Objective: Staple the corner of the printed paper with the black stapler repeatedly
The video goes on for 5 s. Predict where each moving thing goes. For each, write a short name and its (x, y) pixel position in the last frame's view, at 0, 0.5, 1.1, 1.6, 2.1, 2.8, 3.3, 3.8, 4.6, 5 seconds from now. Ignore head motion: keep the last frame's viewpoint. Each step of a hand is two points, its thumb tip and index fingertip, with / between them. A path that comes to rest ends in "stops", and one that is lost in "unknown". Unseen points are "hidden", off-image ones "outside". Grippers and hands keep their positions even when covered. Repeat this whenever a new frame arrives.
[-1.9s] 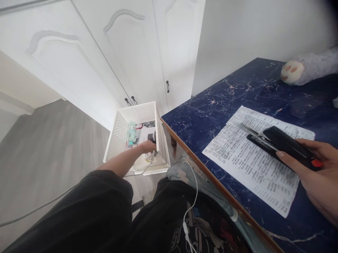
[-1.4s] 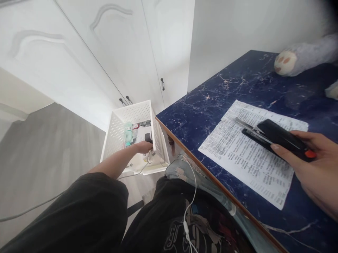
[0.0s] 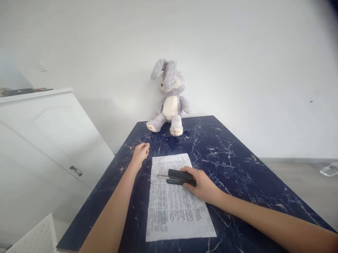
black stapler: (181, 178) (187, 180) (189, 178) (193, 171) (192, 171) (193, 171) (193, 171) (192, 178) (189, 177) (192, 181)
small staple strip: hidden hidden (162, 155) (172, 166) (172, 166) (172, 168) hidden hidden hidden hidden
small staple strip: hidden hidden (149, 154) (149, 154) (149, 154) (149, 154) (149, 154) (149, 154) (150, 152) (173, 152)
left hand: (150, 144)/(148, 149) (149, 153)/(149, 154) (164, 155)/(165, 154) (176, 170)/(178, 166) (177, 173)/(178, 169) (178, 173)/(179, 170) (177, 174)/(179, 170) (184, 186)/(186, 172) (149, 154)/(152, 152) (173, 154)/(172, 150)
right hand: (188, 186)/(181, 178) (190, 186)/(191, 183) (192, 182)/(191, 177) (195, 176)/(194, 171) (195, 176)/(194, 172) (195, 176)/(194, 172) (195, 176)/(194, 171) (193, 184)/(191, 176) (189, 183)/(189, 176) (191, 173)/(189, 158)

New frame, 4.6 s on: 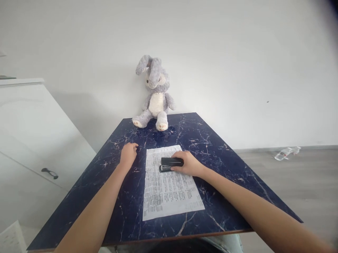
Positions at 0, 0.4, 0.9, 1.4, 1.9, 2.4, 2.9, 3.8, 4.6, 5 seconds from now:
black stapler: (172, 164) (172, 164) (172, 164) (172, 164) (170, 165) (193, 149) (189, 156) (182, 159) (184, 161) (182, 151)
printed paper: (168, 180) (168, 180) (168, 180) (168, 180) (168, 180) (166, 172) (165, 172) (163, 173) (165, 176) (167, 182)
small staple strip: (136, 146) (156, 141) (172, 155) (194, 141) (135, 144) stops
left hand: (135, 148)/(138, 147) (157, 143)/(156, 140) (170, 153)/(169, 152) (155, 152)/(157, 148) (155, 154)/(157, 150) (151, 149)/(153, 147) (151, 149)/(153, 148) (151, 150)/(153, 148) (151, 151)/(153, 149) (155, 153)/(157, 150)
right hand: (172, 170)/(172, 164) (172, 158)/(171, 146) (175, 155)/(173, 155) (200, 144)/(196, 144) (172, 166)/(169, 156) (194, 151)/(190, 146) (188, 162)/(183, 157) (180, 153)/(184, 160) (179, 165)/(180, 160) (179, 152)/(182, 152)

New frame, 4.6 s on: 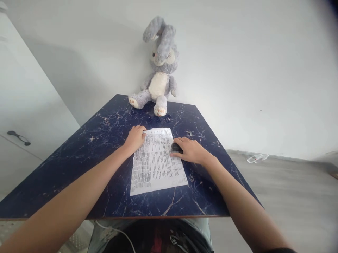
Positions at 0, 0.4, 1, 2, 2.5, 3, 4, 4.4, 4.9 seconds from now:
black stapler: (180, 148) (180, 138) (194, 156) (131, 147) (161, 150) (164, 150) (163, 140) (165, 141) (165, 141)
printed paper: (157, 160) (158, 166) (185, 172) (122, 166) (157, 169) stops
left hand: (145, 133)/(147, 132) (149, 136)/(151, 133) (144, 131)/(148, 131) (96, 112)/(101, 111) (146, 133)/(152, 134) (145, 125)/(151, 131) (144, 126)/(155, 130) (154, 135)/(157, 133) (157, 134)/(156, 124)
right hand: (173, 152)/(174, 147) (176, 139)/(179, 139) (191, 144)/(192, 145) (123, 131)/(127, 122) (158, 129)/(155, 125) (172, 157)/(164, 149) (168, 146)/(157, 140) (172, 144)/(161, 136) (165, 146)/(164, 133)

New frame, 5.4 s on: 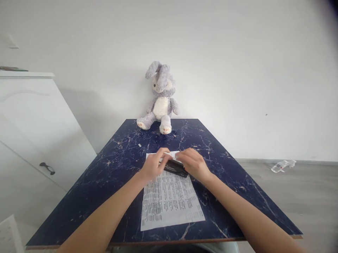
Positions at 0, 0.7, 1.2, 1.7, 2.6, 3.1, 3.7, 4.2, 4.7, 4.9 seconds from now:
black stapler: (176, 168) (176, 168) (173, 166) (176, 162) (178, 162) (178, 162) (177, 166) (177, 172) (210, 176) (201, 174)
printed paper: (168, 188) (168, 188) (168, 188) (168, 188) (168, 188) (168, 188) (168, 188) (180, 188) (209, 192) (201, 190)
small staple strip: (168, 155) (195, 146) stops
small staple strip: (140, 145) (149, 148) (157, 150) (159, 149) (164, 160) hidden hidden hidden hidden hidden
left hand: (167, 156)/(169, 152) (140, 147)/(142, 148) (157, 148)/(159, 150) (161, 151)/(163, 148) (168, 162)/(169, 162) (168, 163)/(170, 162) (168, 172)/(170, 160) (157, 147)/(160, 151) (148, 141)/(153, 147) (139, 137)/(144, 143)
right hand: (182, 157)/(176, 157) (197, 148)/(195, 143) (173, 171)/(170, 162) (177, 166)/(175, 161) (179, 165)/(177, 160) (180, 165)/(177, 160) (178, 169)/(175, 163) (177, 176)/(175, 171) (201, 154)/(198, 145) (182, 153)/(181, 145)

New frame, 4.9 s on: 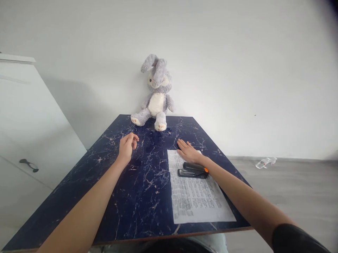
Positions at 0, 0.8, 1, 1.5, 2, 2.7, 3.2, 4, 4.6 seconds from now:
black stapler: (194, 170) (147, 168) (164, 167) (169, 167) (188, 146) (195, 153) (194, 152) (192, 155) (192, 156)
printed paper: (194, 185) (147, 185) (165, 182) (170, 182) (171, 175) (168, 171) (168, 172) (169, 173) (170, 174)
left hand: (132, 133)/(137, 139) (104, 132)/(113, 139) (130, 136)/(133, 144) (151, 147)/(150, 150) (155, 150)/(153, 149) (154, 146)/(151, 139) (155, 146)/(154, 141) (157, 148)/(157, 143) (159, 149)/(159, 144)
right hand: (176, 150)/(175, 141) (139, 151)/(140, 141) (154, 150)/(155, 140) (164, 142)/(162, 149) (187, 144)/(185, 142) (194, 157)/(188, 154) (196, 159)/(187, 152) (193, 162)/(184, 147) (193, 163)/(186, 157)

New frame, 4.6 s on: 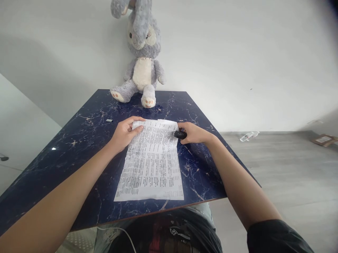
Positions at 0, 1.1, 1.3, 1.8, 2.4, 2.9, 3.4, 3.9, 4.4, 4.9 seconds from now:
black stapler: (182, 134) (189, 135) (183, 133) (148, 144) (153, 143) (151, 144) (143, 135) (144, 139) (148, 144) (148, 144)
left hand: (144, 128)/(144, 122) (139, 127)/(141, 123) (136, 131)/(135, 123) (131, 132)/(131, 128) (136, 126)/(141, 127) (129, 117)/(137, 124) (133, 121)/(138, 123) (127, 117)/(127, 116) (137, 119)/(148, 122) (140, 122)/(150, 119)
right hand: (183, 141)/(176, 135) (186, 138)/(183, 132) (177, 134)/(178, 130) (145, 146)/(146, 141) (166, 150)/(153, 141) (157, 154)/(149, 142) (152, 135)/(139, 132) (147, 144)/(147, 135) (143, 138)/(135, 139) (153, 133)/(143, 132)

